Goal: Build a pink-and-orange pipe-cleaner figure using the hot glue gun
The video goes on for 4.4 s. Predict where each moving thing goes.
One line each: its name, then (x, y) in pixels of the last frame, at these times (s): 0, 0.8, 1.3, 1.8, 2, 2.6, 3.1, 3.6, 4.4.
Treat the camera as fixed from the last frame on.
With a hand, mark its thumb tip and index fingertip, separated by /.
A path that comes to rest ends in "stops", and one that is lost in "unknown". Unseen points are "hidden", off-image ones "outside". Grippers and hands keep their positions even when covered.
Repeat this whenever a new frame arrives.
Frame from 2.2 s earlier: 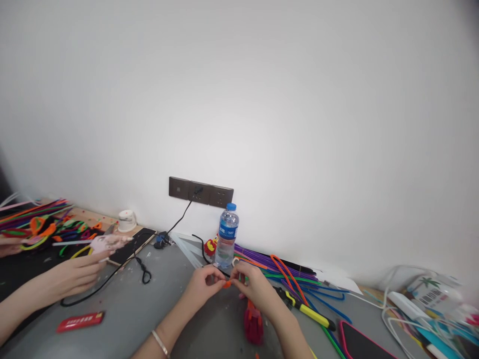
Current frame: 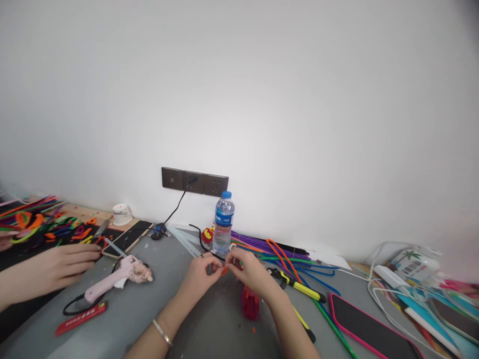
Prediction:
small orange pipe-cleaner piece: (225, 270) (224, 268) (223, 266) (228, 258) (228, 260) (258, 283) (256, 279) (240, 258) (240, 288)
pink-and-orange pipe-cleaner figure: (251, 303) (251, 303) (251, 303) (251, 303) (251, 303) (250, 295) (249, 282) (224, 254) (207, 243)
left hand: (219, 268)/(222, 273) (218, 268)/(221, 272) (216, 266)/(220, 270) (216, 256)/(218, 258) (220, 262)/(221, 262) (244, 304)/(244, 296) (242, 295)/(245, 281) (220, 257)/(219, 249) (208, 247)/(210, 239)
right hand: (232, 266)/(228, 268) (231, 266)/(227, 268) (228, 262)/(227, 265) (232, 253)/(234, 257) (230, 253)/(233, 257) (257, 277)/(262, 278) (259, 271)/(260, 275) (245, 251)/(246, 257) (245, 277)/(258, 278)

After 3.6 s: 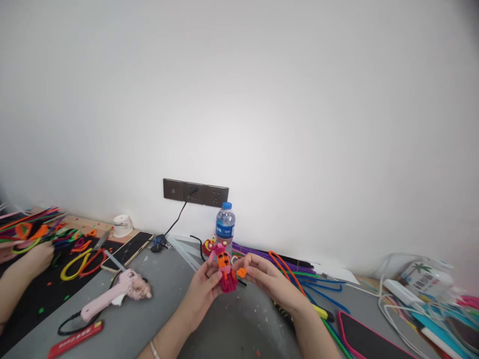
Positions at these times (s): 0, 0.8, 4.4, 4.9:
small orange pipe-cleaner piece: (242, 272) (243, 305) hidden hidden
pink-and-orange pipe-cleaner figure: (225, 268) (208, 256) hidden hidden
pink hot glue gun: (123, 286) (123, 286) (203, 258) (186, 260)
left hand: (222, 271)/(220, 262) (209, 260)/(211, 252) unknown
right hand: (247, 265)/(248, 272) (248, 294)/(262, 294) (208, 295)/(212, 291) (190, 290)/(181, 296)

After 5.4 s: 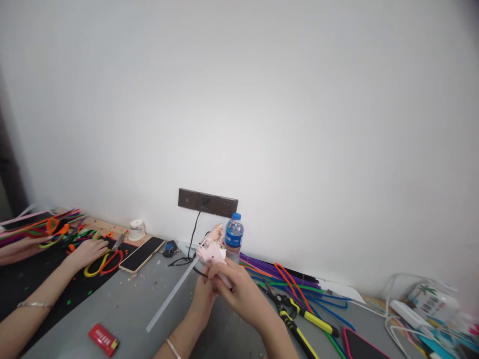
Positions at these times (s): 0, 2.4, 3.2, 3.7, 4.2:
pink hot glue gun: (213, 252) (166, 207) (229, 248) (256, 273) (245, 278)
right hand: (220, 279)/(209, 282) (164, 230)/(165, 232) (220, 272)/(217, 259) (253, 279)/(240, 278) (242, 287)/(233, 293)

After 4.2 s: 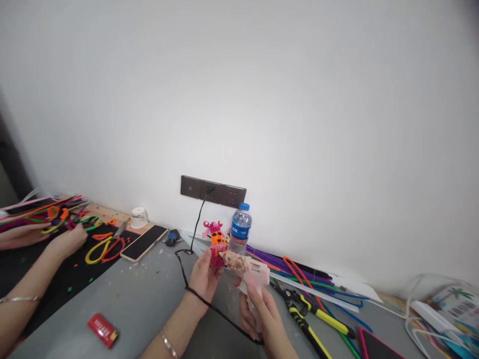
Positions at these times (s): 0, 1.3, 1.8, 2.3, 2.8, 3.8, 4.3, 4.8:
pink-and-orange pipe-cleaner figure: (217, 245) (216, 245) (214, 242) (215, 243) (217, 244) (215, 243) (229, 255) (241, 267)
pink hot glue gun: (253, 274) (255, 274) (254, 275) (259, 272) (258, 274) (259, 271) (234, 255) (128, 275)
right hand: (250, 285)/(239, 289) (252, 285)/(242, 291) (250, 284)/(241, 290) (255, 280)/(245, 285) (254, 280)/(246, 288) (255, 281)/(247, 290) (230, 278)/(225, 266) (142, 307)/(139, 278)

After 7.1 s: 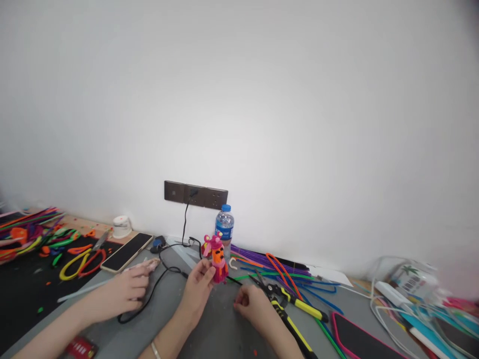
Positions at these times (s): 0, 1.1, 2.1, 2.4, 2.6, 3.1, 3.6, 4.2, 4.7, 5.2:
small orange pipe-cleaner piece: hidden (239, 280) (240, 275) (245, 270) (241, 273) (231, 280) stops
pink-and-orange pipe-cleaner figure: (217, 258) (217, 258) (218, 257) (219, 258) (224, 261) (228, 266) stops
right hand: (240, 306)/(238, 307) (235, 281)/(235, 281) (242, 278)/(247, 281) (247, 273)/(251, 277) (247, 275)/(247, 279) (241, 280)/(237, 287) (240, 280)/(236, 286) (238, 281)/(236, 286) stops

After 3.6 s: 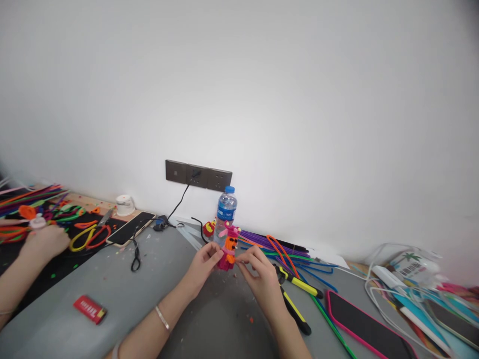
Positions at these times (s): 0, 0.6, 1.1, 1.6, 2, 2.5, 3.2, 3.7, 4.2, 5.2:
small orange pipe-cleaner piece: (231, 259) (231, 258) (231, 259) (231, 259) (231, 257) (231, 258) (231, 259) (230, 256) (227, 255) (217, 242)
pink-and-orange pipe-cleaner figure: (228, 246) (228, 245) (228, 246) (228, 246) (226, 244) (226, 243) (227, 245) (227, 245) (226, 243) (213, 232)
left hand: (224, 250)/(220, 257) (224, 251)/(219, 256) (224, 252)/(219, 256) (224, 252)/(219, 256) (223, 251)/(218, 255) (223, 251)/(218, 256) (224, 252)/(219, 256) (224, 253)/(219, 256) (219, 247)/(218, 243) (210, 238)/(208, 239)
right hand: (240, 259)/(236, 264) (238, 260)/(236, 264) (236, 261)/(234, 263) (236, 261)/(235, 264) (237, 261)/(237, 264) (238, 261)/(236, 264) (237, 262)/(234, 264) (237, 260)/(233, 264) (246, 252)/(242, 252) (255, 246)/(259, 256)

